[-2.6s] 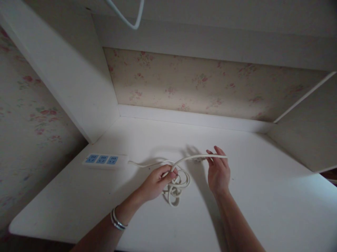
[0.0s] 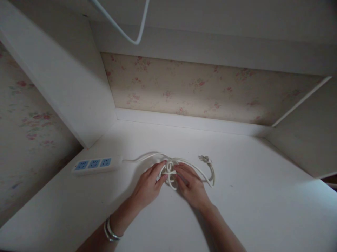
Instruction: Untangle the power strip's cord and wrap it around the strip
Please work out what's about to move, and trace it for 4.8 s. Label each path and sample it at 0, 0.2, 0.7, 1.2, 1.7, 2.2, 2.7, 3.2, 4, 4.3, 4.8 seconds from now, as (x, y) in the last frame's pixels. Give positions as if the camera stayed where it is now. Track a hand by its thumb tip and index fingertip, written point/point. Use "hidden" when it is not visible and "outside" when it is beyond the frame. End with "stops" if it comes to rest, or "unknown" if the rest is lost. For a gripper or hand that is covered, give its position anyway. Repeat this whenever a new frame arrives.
white power strip with cord: (169, 172) (168, 174) (167, 178) (162, 177) (160, 179) (161, 179) (159, 182) (159, 184) (158, 177) (157, 179) (154, 179)
left hand: (165, 176)/(167, 162) (164, 174)/(163, 160) (164, 171)/(165, 165) (158, 170)/(161, 162) (159, 167)/(161, 167) (162, 175)/(162, 165) (157, 175)/(164, 172) (161, 175)/(164, 174) (158, 170)/(161, 168) (160, 170)/(162, 168) (156, 165)/(157, 168)
right hand: (178, 177)/(172, 167) (178, 176)/(173, 168) (178, 178)/(174, 177) (170, 188)/(173, 188) (186, 177)/(186, 186) (186, 176)/(182, 185) (188, 183)/(186, 192) (199, 165)/(200, 180) (172, 185)/(169, 193) (182, 180)/(180, 186) (220, 163)/(221, 172)

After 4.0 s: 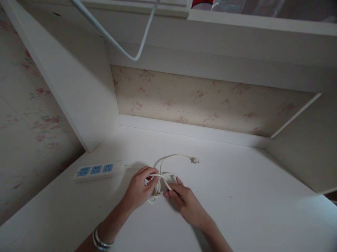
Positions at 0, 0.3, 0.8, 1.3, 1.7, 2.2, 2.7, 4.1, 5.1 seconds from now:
white power strip with cord: (157, 183) (156, 185) (153, 185) (152, 186) (154, 186) (153, 189) (155, 188) (159, 180) (165, 179)
left hand: (157, 176)/(160, 174) (159, 176)/(162, 174) (155, 171)/(156, 174) (155, 170)/(157, 175) (157, 171)/(158, 176) (158, 173)/(160, 176) (158, 174)/(160, 178) (152, 170)/(156, 170) (154, 175)/(158, 164)
right hand: (170, 192)/(167, 200) (180, 188)/(179, 193) (219, 172)/(219, 181) (190, 185)/(185, 186) (159, 208)/(154, 205) (179, 194)/(172, 218) (161, 203)/(152, 197) (219, 169)/(219, 175) (177, 192)/(175, 173)

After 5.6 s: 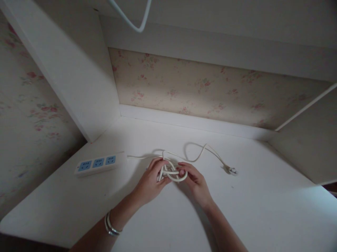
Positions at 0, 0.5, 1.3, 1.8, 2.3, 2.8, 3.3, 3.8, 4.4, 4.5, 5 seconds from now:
white power strip with cord: (168, 171) (166, 171) (163, 172) (162, 167) (160, 170) (163, 170) (158, 168) (156, 165) (161, 176) (162, 175) (160, 173)
left hand: (171, 178)/(170, 164) (157, 160)/(159, 161) (154, 160)/(154, 163) (148, 155)/(149, 162) (151, 157)/(151, 161) (160, 165)/(159, 152) (152, 159)/(153, 155) (146, 156)/(147, 158) (161, 164)/(163, 168) (160, 163)/(162, 169) (156, 160)/(155, 165)
right hand: (181, 173)/(179, 170) (188, 167)/(185, 168) (193, 181)/(186, 185) (213, 160)/(208, 159) (196, 175)/(192, 185) (196, 173)/(190, 163) (232, 185)/(229, 170) (220, 162)/(219, 158) (172, 179)/(162, 167) (174, 177)/(166, 166) (174, 181)/(177, 185)

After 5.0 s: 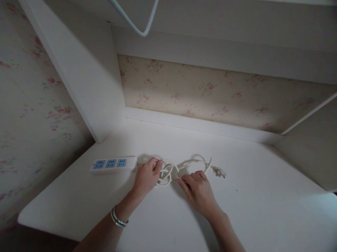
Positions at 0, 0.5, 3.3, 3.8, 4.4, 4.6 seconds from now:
right hand: (179, 181)/(182, 186) (204, 204)/(200, 212) unknown

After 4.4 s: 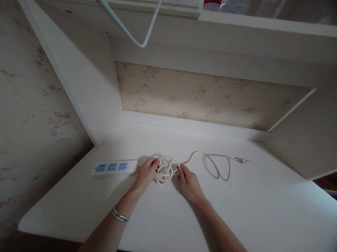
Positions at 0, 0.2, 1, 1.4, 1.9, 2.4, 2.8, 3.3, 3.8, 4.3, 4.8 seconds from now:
white power strip with cord: (165, 170) (167, 170) (167, 165) (166, 165) (164, 165) (159, 166) (162, 163) (169, 168) (168, 165) (164, 164) (168, 165)
left hand: (159, 160)/(160, 163) (161, 163)/(161, 160) (164, 172)/(170, 167) (160, 169)/(167, 168) (161, 168)/(166, 168) (183, 186)/(186, 175) (176, 176)/(167, 189) (175, 187)/(162, 197) (180, 177)/(182, 172) (174, 172)/(177, 168) (158, 162)/(151, 179)
right hand: (179, 168)/(175, 170) (180, 169)/(175, 169) (184, 166)/(179, 168) (188, 163)/(185, 165) (191, 160)/(188, 163) (189, 161)/(185, 163) (192, 160)/(189, 162) (198, 159)/(195, 162) (189, 161)/(185, 165) (183, 165)/(179, 164) (195, 160)/(192, 158)

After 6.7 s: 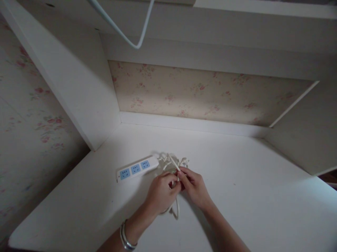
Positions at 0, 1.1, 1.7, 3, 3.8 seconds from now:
white power strip with cord: (170, 165) (172, 169) (176, 181) (198, 187) (175, 167)
left hand: (178, 182)/(179, 190) (172, 179)/(173, 189) (165, 175)/(166, 163) (198, 198)/(201, 190) (172, 164)/(173, 156)
right hand: (181, 172)/(175, 174) (159, 240)/(180, 183) (215, 183)/(214, 174) (236, 153)/(235, 150) (192, 163)/(188, 161)

